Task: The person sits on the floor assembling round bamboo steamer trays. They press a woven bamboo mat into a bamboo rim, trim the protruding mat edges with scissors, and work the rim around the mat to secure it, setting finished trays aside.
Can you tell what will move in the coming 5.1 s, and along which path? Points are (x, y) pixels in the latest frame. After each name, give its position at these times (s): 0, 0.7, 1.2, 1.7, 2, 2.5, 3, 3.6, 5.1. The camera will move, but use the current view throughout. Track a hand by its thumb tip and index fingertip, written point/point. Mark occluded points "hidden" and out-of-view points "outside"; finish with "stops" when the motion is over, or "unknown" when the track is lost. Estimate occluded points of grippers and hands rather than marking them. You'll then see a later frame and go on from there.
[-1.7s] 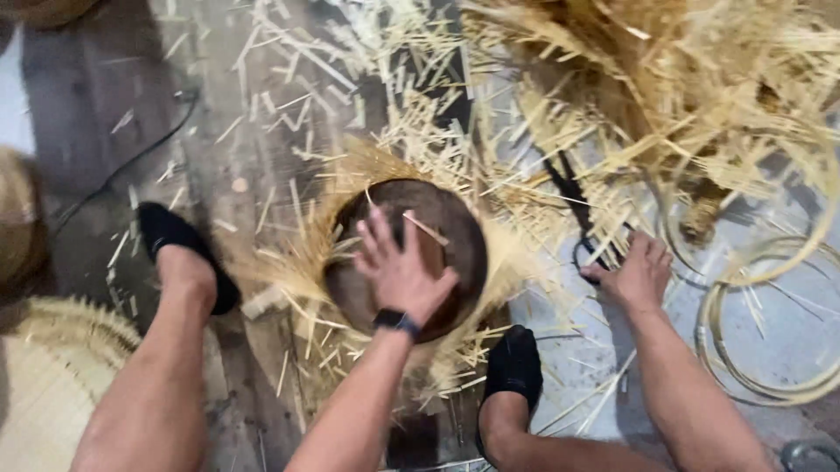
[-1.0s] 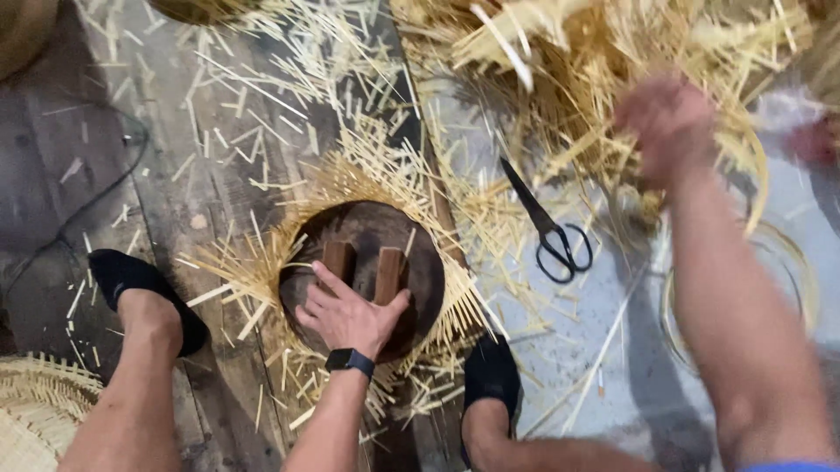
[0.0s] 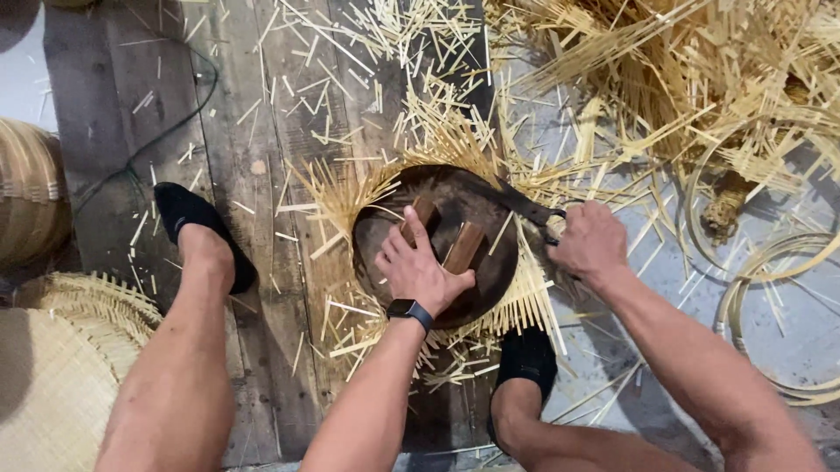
black scissors: (535, 214) (526, 199) (532, 198) (506, 200) (529, 198) (530, 203) (510, 207) (485, 197) (506, 206)
round dark wooden mold with handles: (436, 245) (437, 261) (422, 257) (422, 258) (427, 256) (424, 259) (418, 267) (425, 264) (434, 271)
rimmed woven bamboo tray: (436, 249) (437, 264) (421, 261) (422, 261) (427, 258) (423, 263) (418, 270) (425, 267) (434, 273)
frayed strip of woven bamboo: hidden hidden (520, 159) (529, 160) (520, 160) (541, 166) (558, 188) (603, 180) (595, 158)
left hand: (469, 275)/(403, 206) (455, 303)/(419, 212) (470, 271)/(405, 214) (460, 292)/(435, 216) (461, 273)/(405, 222) (471, 272)/(410, 217) (457, 298)/(431, 226) (443, 303)/(447, 242) (456, 330)/(456, 305)
right hand: (549, 240)/(579, 225) (545, 215)/(564, 195) (547, 222)/(566, 203) (529, 223)/(549, 202) (550, 218)/(565, 211) (550, 220)/(567, 210) (553, 228)/(561, 207) (528, 234)/(549, 205) (524, 232)/(541, 217)

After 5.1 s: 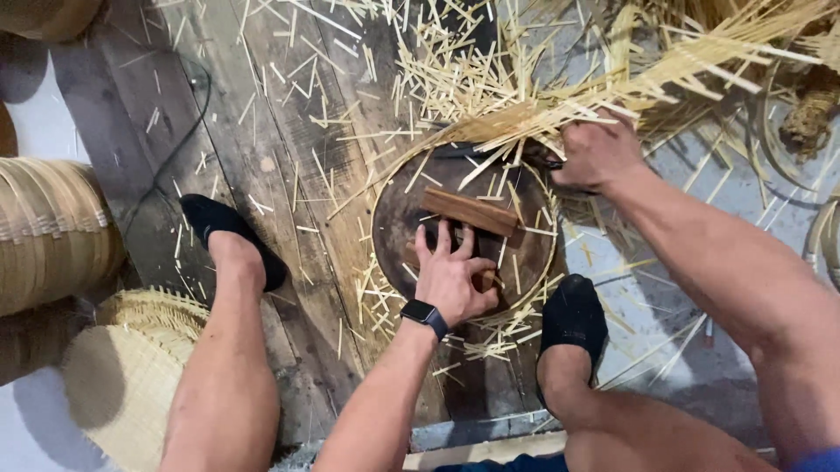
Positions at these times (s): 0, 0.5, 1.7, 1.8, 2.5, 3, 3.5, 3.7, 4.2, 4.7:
black scissors: (535, 155) (519, 143) (702, 116) stops
round dark wooden mold with handles: (463, 233) (464, 229) (463, 238) (464, 238) (458, 238) (469, 227) (489, 197) (490, 187) (476, 197) (505, 171)
rimmed woven bamboo tray: (463, 236) (464, 231) (466, 235) (470, 233) (460, 235) (467, 228) (489, 201) (492, 191) (479, 201) (492, 134)
frayed strip of woven bamboo: (643, 81) (672, 64) (702, 47) stops
left hand: (491, 293)/(490, 268) (517, 231)/(434, 197) (513, 156)/(501, 140) (519, 160)/(497, 147) (383, 193)/(377, 190) (381, 221)/(374, 227) (438, 263)/(431, 270) (481, 282)/(470, 284) (460, 278)/(456, 281) (460, 210)/(440, 169)
right hand: (566, 179)/(585, 159) (568, 173)/(598, 154) (598, 201)/(603, 198) (555, 226)/(562, 222) (538, 254)/(552, 263) (548, 253)/(560, 262) (581, 213)/(588, 215) (581, 211)/(589, 215) (496, 216)/(513, 184) (483, 202)/(477, 170)

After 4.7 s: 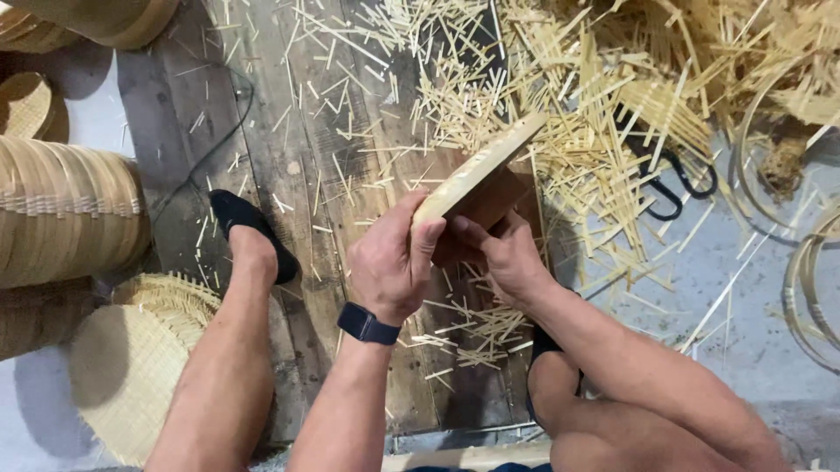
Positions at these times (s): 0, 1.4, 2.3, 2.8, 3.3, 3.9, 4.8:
round dark wooden mold with handles: (486, 203) (532, 270) (516, 204) (471, 207) hidden hidden hidden
rimmed woven bamboo tray: (475, 170) outside stops
round woven bamboo mat: (131, 378) (131, 378) (120, 408) outside (475, 211) (483, 215) (446, 229)
bamboo rim hoop: (794, 147) (794, 147) (794, 147) (794, 147) (794, 147) (794, 147) outside
left hand: (436, 220)/(426, 190) (339, 131)/(323, 118) (213, 379)/(203, 390) outside (391, 154)/(379, 130) (396, 240)/(388, 239) (369, 249)/(355, 241)
right hand: (461, 225)/(461, 200) (550, 243)/(537, 226) (560, 266)/(551, 275) (572, 230)/(589, 205) (584, 217)/(597, 187) (568, 211)/(573, 197) (789, 207)/(813, 196)

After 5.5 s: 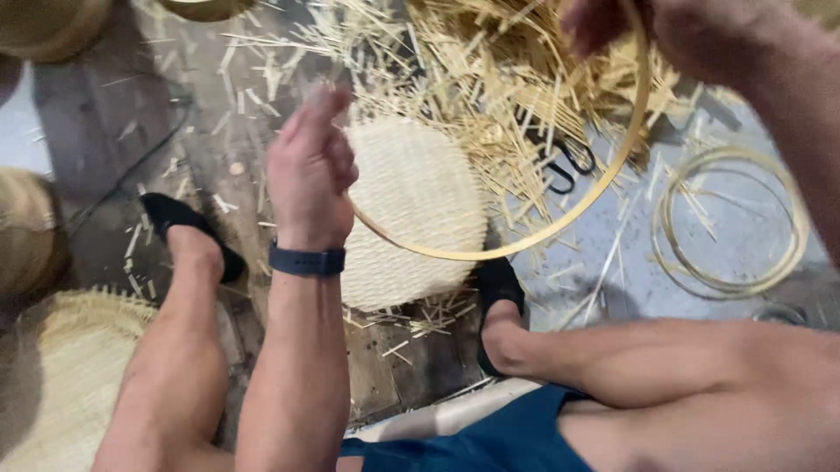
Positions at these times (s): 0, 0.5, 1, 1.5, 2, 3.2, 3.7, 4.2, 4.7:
round woven bamboo mat: (400, 212) (400, 212) (400, 212) (400, 212) (400, 212) (400, 212) (390, 193) (397, 199) (402, 213)
bamboo rim hoop: (492, 118) (420, 222) (420, 235) (415, 210) (385, 215) (394, 213) (372, 185) (378, 183) (387, 192)
left hand: (332, 98)/(355, 95) (314, 173)/(330, 194) (335, 174)/(348, 194) (310, 186)/(339, 203) (293, 230)/(314, 230) (332, 238)/(325, 233) (364, 136)/(364, 134) (375, 151)/(377, 146) (382, 148)/(378, 171)

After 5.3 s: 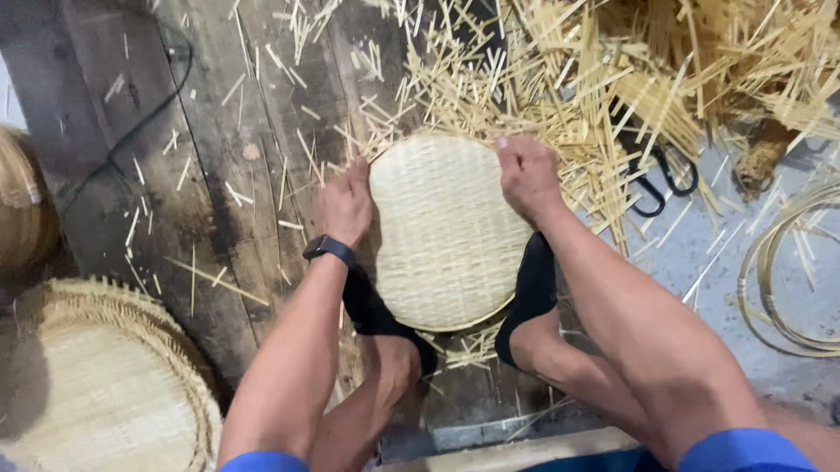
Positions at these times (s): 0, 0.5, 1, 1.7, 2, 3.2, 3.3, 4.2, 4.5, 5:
black scissors: (654, 168) (654, 168) (654, 168) (654, 168) (623, 162) (602, 241) (587, 230) (603, 254) (547, 213) (539, 182)
round dark wooden mold with handles: hidden hidden hidden (452, 228) (433, 228) (418, 241) (420, 240) (434, 223) (446, 229) (444, 237)
round woven bamboo mat: (444, 229) (443, 213) (428, 234) (454, 232) (435, 231) (424, 245) (425, 242) (438, 228) (451, 232) (450, 241)
bamboo rim hoop: (444, 231) (442, 211) (426, 233) (451, 232) (434, 230) (423, 245) (424, 242) (437, 227) (449, 232) (446, 240)
left hand: (367, 153)/(358, 194) (316, 172)/(326, 181) (318, 227)/(336, 230) (341, 207)/(332, 202) (464, 190)/(381, 201) (478, 230)/(434, 119) (479, 224)/(438, 140) (487, 232)/(408, 168) (491, 226)/(401, 186) (480, 233)/(393, 193)
right hand: (502, 141)/(511, 167) (703, 117)/(718, 115) (523, 216)/(525, 218) (562, 205)/(553, 202) (615, 186)/(650, 156) (592, 276)/(605, 299) (569, 257)/(584, 274) (594, 273)/(620, 268) (565, 249)/(588, 243) (560, 213)/(576, 204)

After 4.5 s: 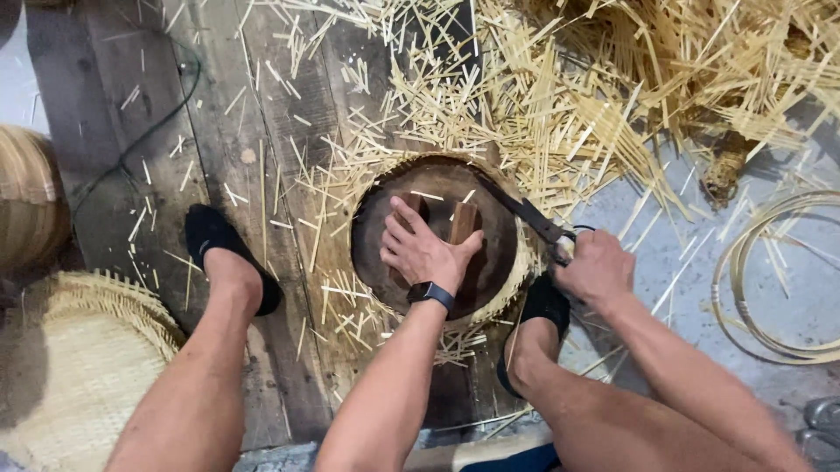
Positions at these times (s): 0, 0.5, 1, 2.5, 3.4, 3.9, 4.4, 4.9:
black scissors: (538, 223) (527, 194) (529, 192) (515, 173) (470, 185) (480, 188) (506, 189) (494, 194)
round dark wooden mold with handles: (434, 237) (433, 245) (431, 249) (413, 251) (415, 258) (414, 260) (422, 259) (423, 264)
round woven bamboo mat: (437, 240) (435, 248) (430, 253) (413, 255) (412, 259) (412, 260) (419, 259) (421, 264)
bamboo rim hoop: (437, 240) (435, 248) (430, 253) (413, 255) (412, 259) (412, 260) (419, 259) (421, 264)
left hand: (479, 235)/(391, 198) (469, 242)/(383, 204) (466, 265)/(396, 203) (461, 255)/(422, 218) (460, 265)/(399, 216) (449, 291)/(425, 217) (441, 307)/(446, 232) (463, 255)/(414, 216)
right hand: (560, 259)/(584, 253) (554, 223)/(571, 215) (562, 212)/(575, 206) (550, 192)/(565, 191) (519, 194)/(535, 186) (524, 192)/(537, 192) (536, 191)/(558, 196) (537, 195)/(546, 196)

